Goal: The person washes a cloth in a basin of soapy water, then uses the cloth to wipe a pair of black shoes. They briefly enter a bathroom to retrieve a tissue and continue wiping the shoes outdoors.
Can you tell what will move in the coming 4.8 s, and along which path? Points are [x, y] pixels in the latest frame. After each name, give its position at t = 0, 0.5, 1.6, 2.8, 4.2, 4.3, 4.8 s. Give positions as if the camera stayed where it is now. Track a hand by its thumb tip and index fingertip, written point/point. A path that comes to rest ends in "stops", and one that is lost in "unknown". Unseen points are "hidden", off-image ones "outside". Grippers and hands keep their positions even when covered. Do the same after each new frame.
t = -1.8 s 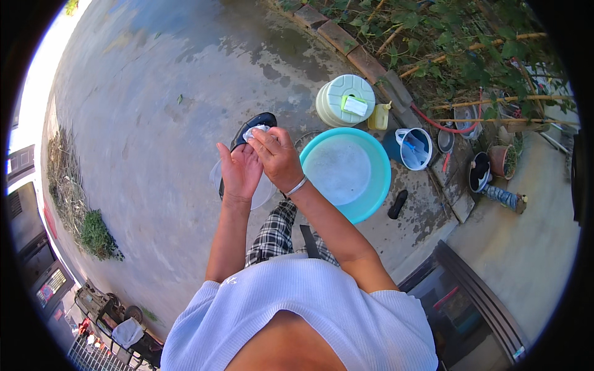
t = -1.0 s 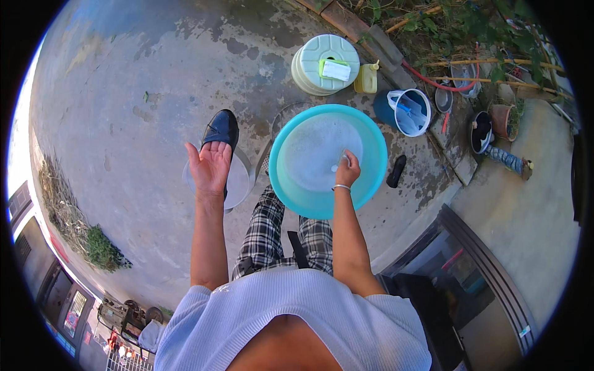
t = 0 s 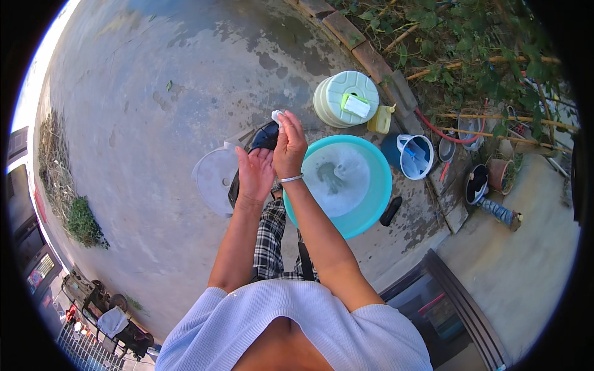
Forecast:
black leather shoe: [258, 148] [235, 170] [260, 138] [263, 148] [271, 138] [275, 145] [254, 138]
small white wiping cloth: [278, 117] [278, 115] [266, 102] [271, 127] [289, 156] [285, 140] [282, 155]
left hand: [235, 145]/[270, 136] [236, 142]/[271, 133] [223, 129]/[259, 122] [225, 140]/[254, 134] [278, 163]/[279, 144] [279, 164]/[279, 146] [264, 154]/[262, 138]
right hand: [283, 127]/[281, 114] [253, 139]/[250, 129] [270, 117]/[268, 104] [274, 153]/[272, 135] [292, 171]/[293, 158] [288, 161]/[288, 146] [287, 171]/[285, 160]

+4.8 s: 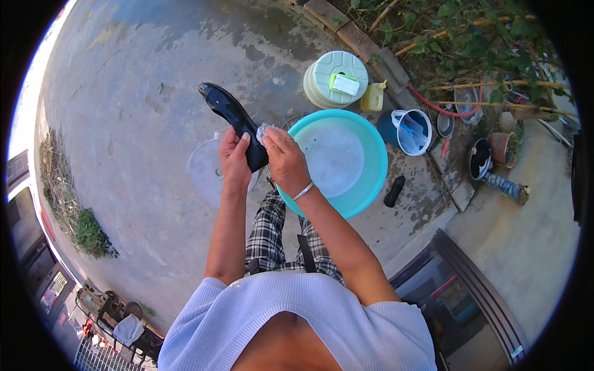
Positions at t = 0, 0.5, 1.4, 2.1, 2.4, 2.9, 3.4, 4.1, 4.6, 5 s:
black leather shoe: [237, 121] [249, 122] [243, 113] [252, 99] [248, 98] [250, 105] [242, 106] [255, 101] [232, 103] [232, 108]
small white wiping cloth: [264, 133] [263, 122] [289, 131] [266, 110] [263, 107] [264, 106] [264, 105] [265, 92] [275, 102] [257, 96]
left hand: [248, 135]/[245, 120] [259, 137]/[255, 120] [249, 121]/[245, 107] [211, 106]/[246, 98] [220, 109]/[258, 107] [270, 151]/[266, 120] [260, 130]/[256, 122] [236, 101]/[258, 96] [198, 109]/[218, 95] [197, 117]/[217, 102]
right hand: [270, 149]/[268, 138] [270, 135]/[266, 125] [288, 138]/[291, 129] [265, 137]/[267, 116] [264, 120]/[267, 106] [267, 99]/[263, 94] [268, 119]/[269, 105] [266, 117]/[265, 98] [279, 112]/[277, 99] [260, 105]/[259, 96]

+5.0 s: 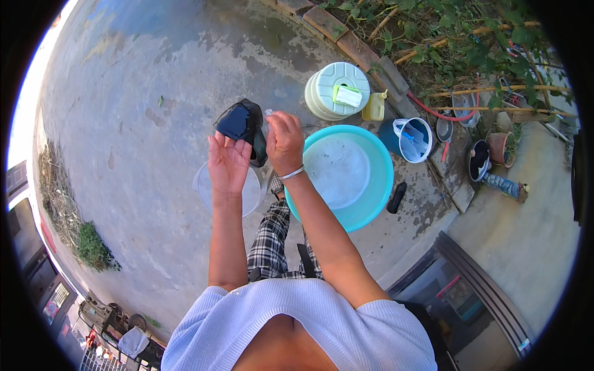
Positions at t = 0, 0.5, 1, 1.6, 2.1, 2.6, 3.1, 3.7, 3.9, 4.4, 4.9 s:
black leather shoe: [243, 129] [233, 131] [293, 172] [405, 221] [356, 180] [357, 187] [357, 187] [357, 187] [357, 187] [357, 187] hidden
black leather shoe: [396, 198] [396, 198] [396, 198] [396, 198] [396, 198] [396, 198] [394, 194] [435, 193] [434, 203] [371, 230] [277, 188]
small white wiping cloth: [268, 116] [286, 161] [355, 233] [402, 239] [372, 228] [380, 226] [377, 224] [372, 222] [371, 230] [380, 221] [324, 168]
left hand: [208, 138]/[228, 123] [191, 144]/[208, 127] [259, 191]/[276, 166] [406, 235]/[410, 226] [352, 195]/[352, 193] [387, 202]/[389, 199] [399, 184]/[396, 186] [431, 187]/[437, 188] [433, 202]/[437, 190] [338, 247]/[377, 225] [296, 179]/[304, 179]
right hand: [271, 125]/[270, 116] [298, 153]/[293, 147] [368, 226]/[364, 219] [408, 237]/[407, 234] [377, 226]/[375, 224] [383, 225]/[382, 223] [385, 225]/[384, 222] [371, 222]/[373, 220] [372, 230]/[372, 227] [382, 219]/[381, 213] [337, 160]/[336, 155]

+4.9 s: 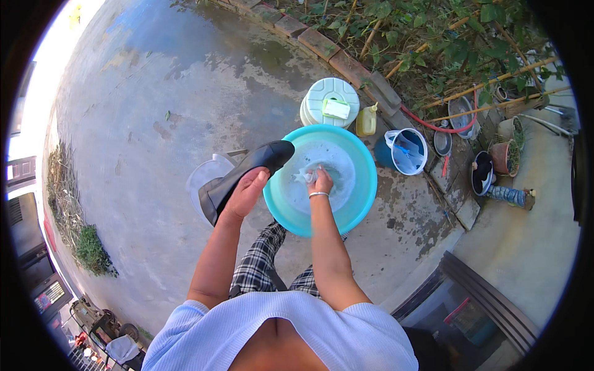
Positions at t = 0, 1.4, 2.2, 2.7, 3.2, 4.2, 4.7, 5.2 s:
black leather shoe: [243, 176] [228, 162] [232, 165] [228, 174] [226, 172] [230, 176] [218, 142] [215, 145]
small white wiping cloth: [307, 175] [259, 114] [274, 110] [266, 126] [268, 117] [264, 121] [265, 140] [268, 143]
left hand: [260, 167]/[272, 172] [268, 155]/[263, 137] [269, 162]/[264, 141] [263, 167]/[258, 147] [270, 169]/[266, 149] [267, 180]/[264, 157] [228, 148]/[231, 143] [237, 154]/[233, 147]
right hand: [320, 167]/[319, 162] [266, 123]/[257, 115] [278, 119]/[274, 110] [253, 136]/[261, 119] [274, 124]/[270, 117] [271, 137]/[264, 129] [252, 158]/[263, 148] [258, 164]/[271, 152]

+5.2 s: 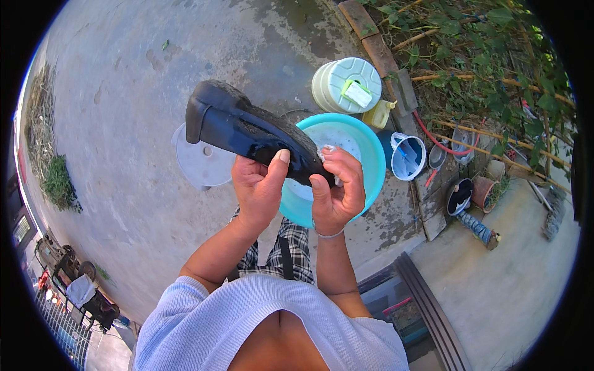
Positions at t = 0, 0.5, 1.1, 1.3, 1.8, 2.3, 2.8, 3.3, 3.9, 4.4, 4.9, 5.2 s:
black leather shoe: [257, 133] [260, 160] [292, 139] [289, 148] [302, 152] [308, 141] [319, 139] [326, 144] [333, 149] [356, 153] [334, 166] [336, 157]
small white wiping cloth: [327, 153] [325, 127] [313, 125] [316, 114] [331, 120] [332, 127] [344, 116] [355, 124] [347, 191] [359, 188] [350, 155] [347, 187]
left hand: [282, 151]/[278, 139] [289, 165]/[302, 173] [259, 130]/[308, 130] [265, 137]/[309, 138] [273, 147]/[315, 148] [265, 122]/[309, 114] [276, 133]/[317, 125] [285, 136]/[323, 125] [286, 122]/[323, 110] [359, 204]/[356, 178] [332, 212]/[341, 190] [330, 201]/[341, 177]
right hand: [309, 175]/[327, 165] [312, 145]/[317, 137] [303, 155]/[305, 137] [299, 143]/[298, 125] [313, 148]/[322, 126] [326, 154]/[335, 132] [335, 143]/[345, 117] [342, 156]/[356, 128] [347, 197]/[347, 180] [358, 185]/[352, 172] [348, 179]/[349, 164] [341, 212]/[347, 197]

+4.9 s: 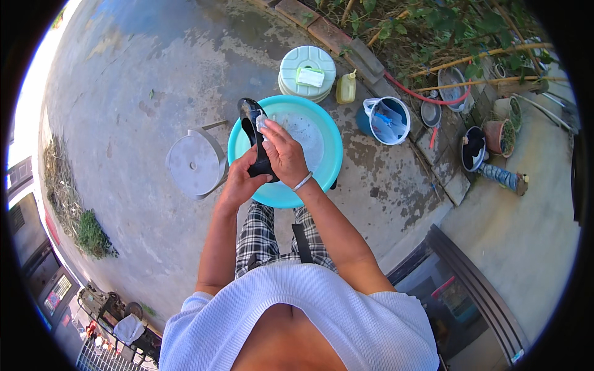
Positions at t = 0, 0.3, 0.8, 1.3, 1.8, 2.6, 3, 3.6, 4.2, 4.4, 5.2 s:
black leather shoe: [255, 137] [256, 129] [246, 122] [256, 137] [251, 158] [210, 119] [186, 105] [182, 103] [189, 101] [187, 104] [181, 129]
small white wiping cloth: [261, 122] [270, 151] [258, 146] [272, 145] [296, 152] [218, 124] [190, 94] [186, 88] [184, 90] [200, 102] [211, 86]
left hand: [270, 179]/[270, 156] [266, 169]/[267, 145] [254, 170]/[250, 162] [269, 185]/[264, 175] [244, 190]/[242, 164] [196, 143]/[202, 123] [179, 116]/[186, 101] [183, 102]/[186, 97] [173, 101]/[188, 96] [157, 105]/[177, 100] [147, 149]/[163, 134]
right hand: [267, 143]/[264, 130] [275, 176]/[272, 159] [263, 160]/[258, 148] [279, 158]/[272, 146] [300, 144]/[295, 145] [215, 151]/[213, 135] [202, 97]/[198, 91] [179, 112]/[178, 97] [183, 112]/[180, 98] [210, 119]/[204, 106] [218, 90]/[214, 85]

